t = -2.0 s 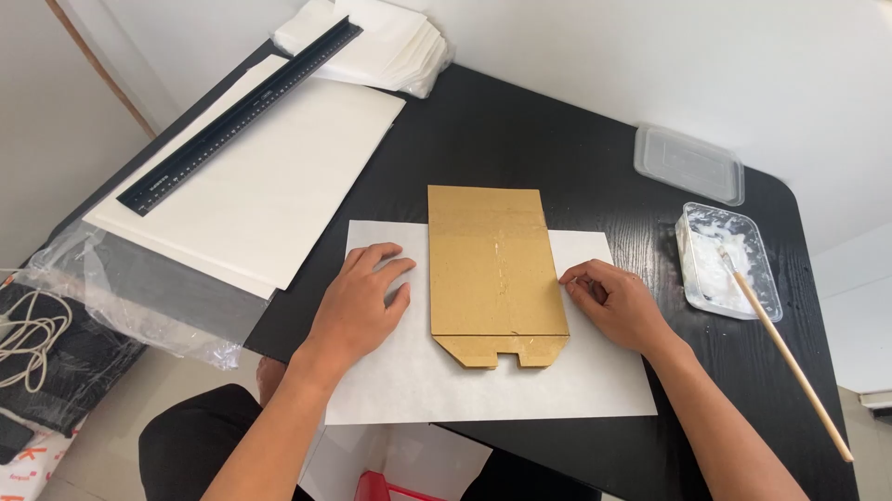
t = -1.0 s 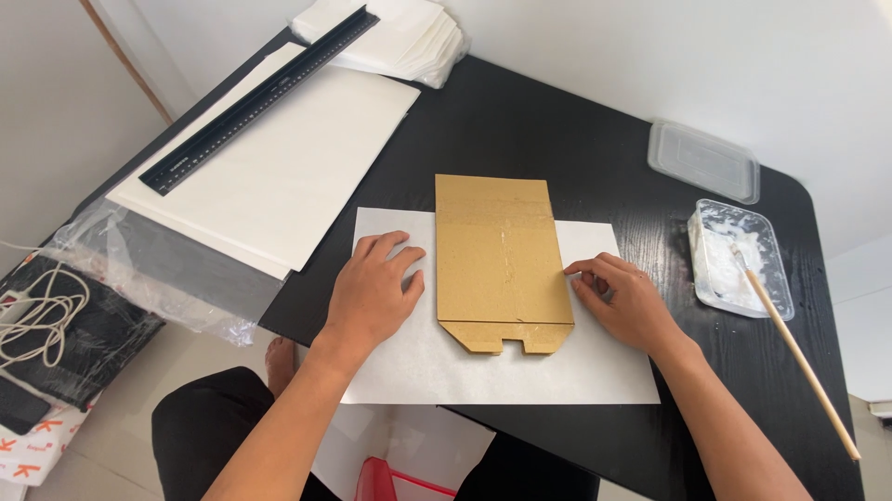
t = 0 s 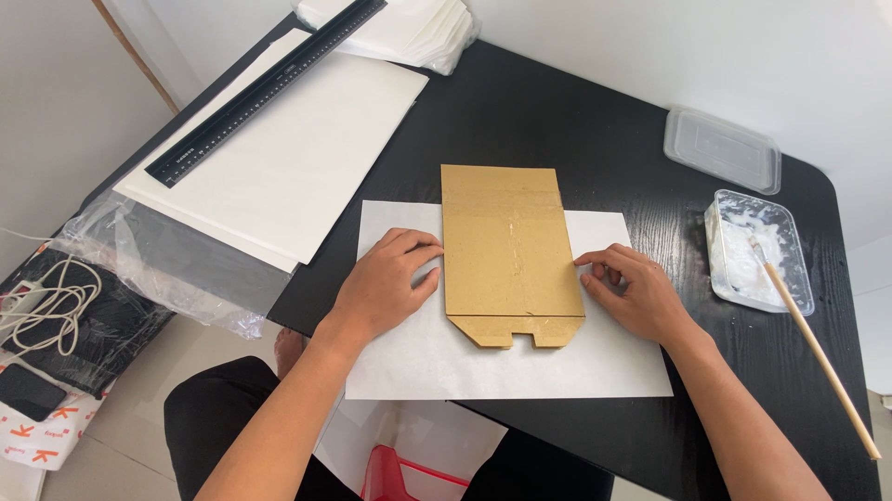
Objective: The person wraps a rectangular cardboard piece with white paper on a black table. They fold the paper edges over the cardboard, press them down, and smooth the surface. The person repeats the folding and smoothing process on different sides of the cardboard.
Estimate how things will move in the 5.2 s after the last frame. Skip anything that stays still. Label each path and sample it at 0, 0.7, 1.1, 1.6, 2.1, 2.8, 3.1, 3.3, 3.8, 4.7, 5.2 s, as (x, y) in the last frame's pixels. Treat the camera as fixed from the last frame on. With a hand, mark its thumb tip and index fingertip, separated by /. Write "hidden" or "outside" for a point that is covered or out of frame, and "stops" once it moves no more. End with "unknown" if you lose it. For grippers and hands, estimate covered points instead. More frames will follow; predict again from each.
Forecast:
brown cardboard template: (509, 250) (509, 250) (509, 250) (509, 250) (504, 251) (503, 253) (503, 253) (497, 253) (479, 256) (487, 256) (488, 252)
white wrapping paper sheet: (502, 296) (502, 296) (502, 296) (502, 296) (502, 296) (496, 299) (498, 298) (492, 298) (492, 304) (523, 303) (519, 302)
left hand: (444, 268)/(439, 254) (441, 268)/(439, 251) (440, 268)/(438, 250) (411, 259)/(410, 229) (388, 292)/(369, 241) (387, 268)/(347, 205) (370, 269)/(340, 233) (358, 266)/(357, 267) (424, 246)/(414, 260) (494, 281)/(498, 280) (444, 339)/(448, 307)
right hand: (584, 277)/(577, 263) (583, 277)/(577, 264) (582, 277)/(576, 262) (590, 269)/(586, 252) (511, 284)/(512, 244) (514, 283)/(510, 235) (516, 282)/(511, 235) (513, 285)/(506, 238) (503, 289)/(496, 241) (538, 282)/(505, 224) (533, 280)/(507, 228)

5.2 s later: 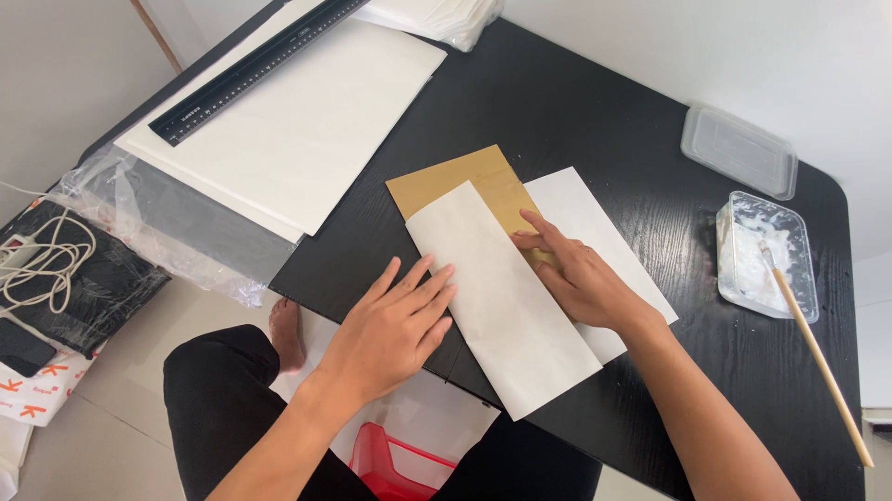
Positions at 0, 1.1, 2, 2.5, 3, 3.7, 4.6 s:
left hand: (451, 322)/(456, 290) (484, 312)/(508, 287) (495, 319)/(522, 298) (496, 320)/(520, 299) (495, 318)/(521, 297) (501, 344)/(522, 312) (505, 347)/(530, 315)
right hand: (543, 268)/(521, 214) (546, 265)/(523, 203) (575, 238)/(600, 191) (564, 238)/(610, 199) (574, 232)/(597, 222) (581, 246)/(579, 256) (532, 295)/(539, 301)

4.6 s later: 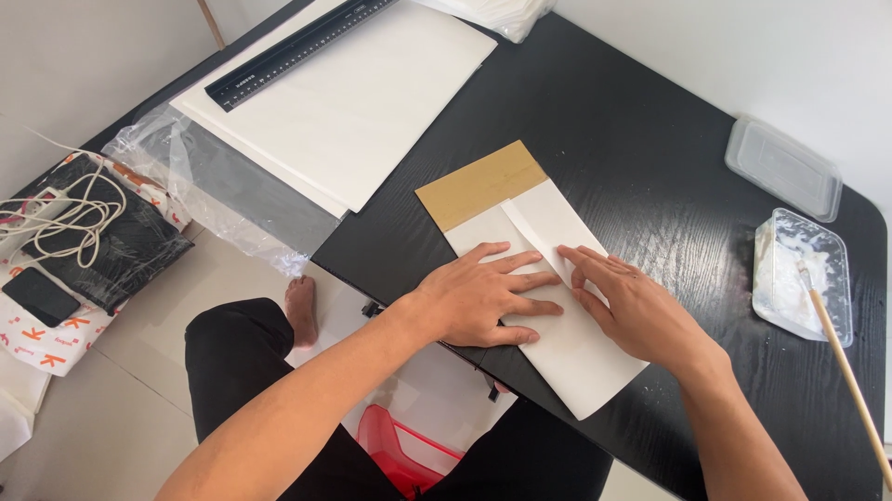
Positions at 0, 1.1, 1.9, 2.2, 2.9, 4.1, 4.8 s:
brown cardboard template: (524, 234) (533, 236) (536, 247) (540, 245) (537, 247) (544, 240) (540, 234)
white wrapping paper sheet: (551, 285) (569, 286) (551, 299) (553, 298) (551, 298) (555, 290) (526, 278)
left hand: (540, 340)/(565, 311) (514, 256)/(523, 230) outside unknown
right hand: (572, 291)/(578, 297) (605, 262)/(589, 248) (533, 300)/(545, 244) (534, 294)/(548, 239) (534, 295)/(548, 235) (537, 286)/(554, 238) (579, 261)/(582, 233)

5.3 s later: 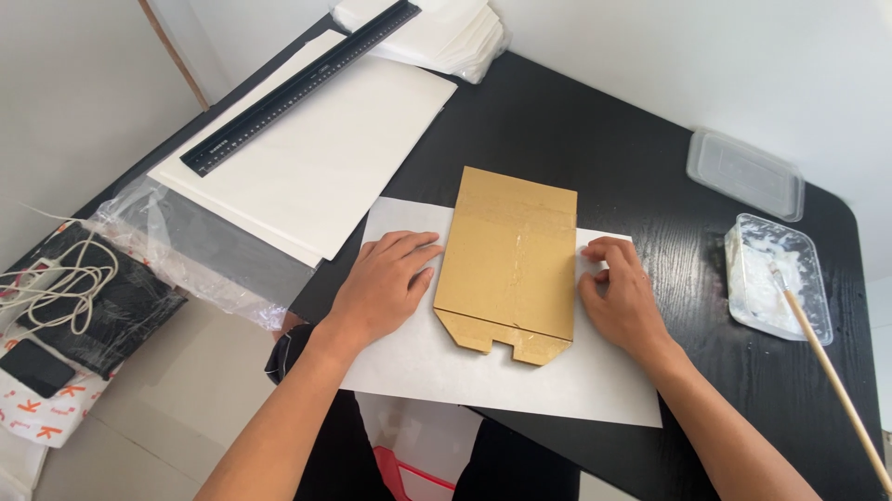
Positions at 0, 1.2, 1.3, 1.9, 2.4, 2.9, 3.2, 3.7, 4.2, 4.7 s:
left hand: (431, 268)/(441, 251) (450, 273)/(452, 250) (450, 272)/(452, 251) (449, 272)/(450, 248) (449, 272)/(450, 248) (449, 272)/(449, 248) (450, 273)/(449, 248) (449, 272)/(448, 249) (448, 272)/(447, 249) (418, 266)/(401, 238)
right hand: (588, 278)/(584, 256) (588, 275)/(580, 248) (587, 274)/(579, 249) (586, 274)/(577, 249) (585, 275)/(578, 250) (585, 275)/(578, 250) (585, 274)/(577, 249) (585, 276)/(580, 248) (528, 308)/(523, 283) (522, 316)/(521, 287)

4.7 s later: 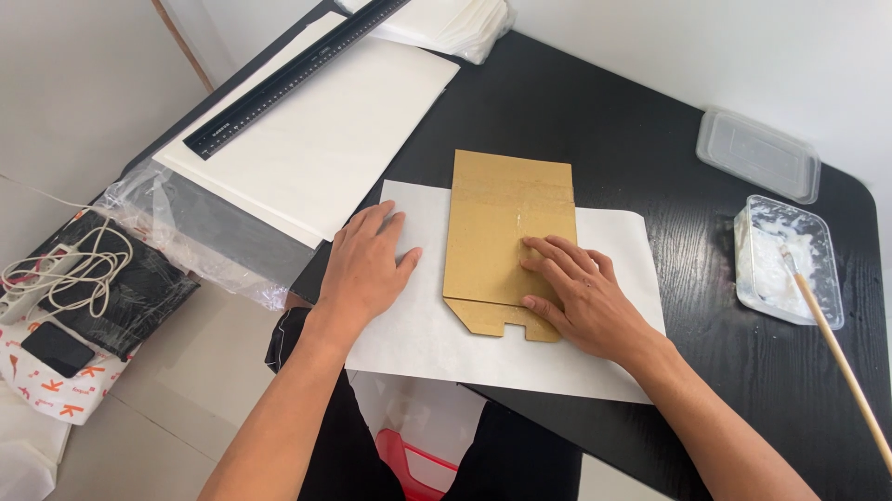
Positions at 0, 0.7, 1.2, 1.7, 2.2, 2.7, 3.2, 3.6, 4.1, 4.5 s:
brown cardboard template: (513, 242) (512, 242) (513, 242) (511, 242) (516, 239) (515, 241) (512, 243) (512, 244) (503, 255) (501, 258)
white wrapping paper sheet: (507, 288) (507, 288) (510, 289) (514, 290) (522, 288) (521, 289) (520, 290) (520, 291) (527, 303) (526, 306)
left hand: (417, 248)/(401, 220) (414, 252)/(397, 221) (395, 268)/(371, 217) (417, 247)/(411, 254) (516, 263)/(506, 270) (517, 268)/(514, 273) (508, 252)/(514, 231) (518, 258)/(511, 222) (498, 292)/(494, 254) (494, 281)/(493, 246)

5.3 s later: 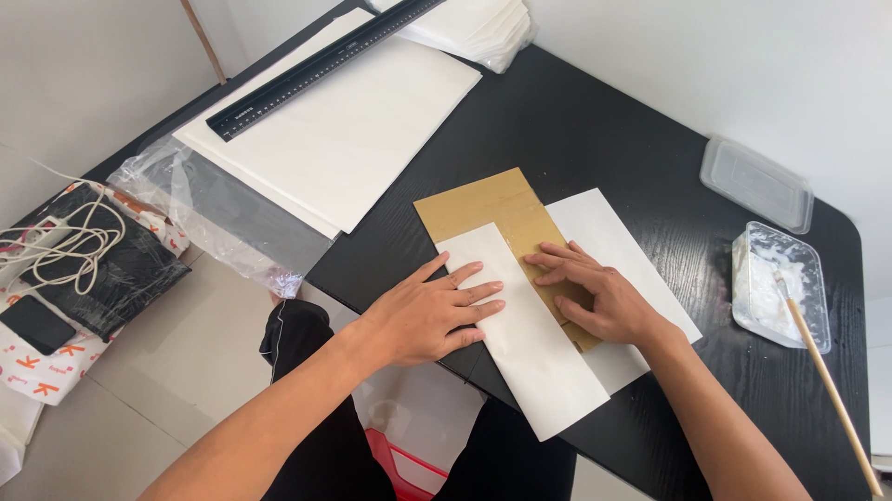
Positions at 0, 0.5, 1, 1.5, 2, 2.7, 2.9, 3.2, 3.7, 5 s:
white wrapping paper sheet: (532, 309) (550, 302) (549, 301) (550, 301) (554, 299) (545, 301) stops
left hand: (485, 336)/(503, 304) (498, 338)/(513, 309) (503, 350)/(512, 308) (506, 354)/(514, 309) (506, 355)/(513, 310) (506, 353)/(514, 310) (506, 351)/(515, 308) (502, 344)/(514, 307) stops
right hand: (556, 299)/(532, 283) (570, 250)/(555, 220) (586, 240)/(608, 207) (595, 237)/(620, 214) (622, 237)/(653, 200) (584, 263)/(585, 261) (569, 280)/(571, 281) (558, 294)/(559, 296) (544, 298)/(550, 298) (553, 297)/(548, 306)

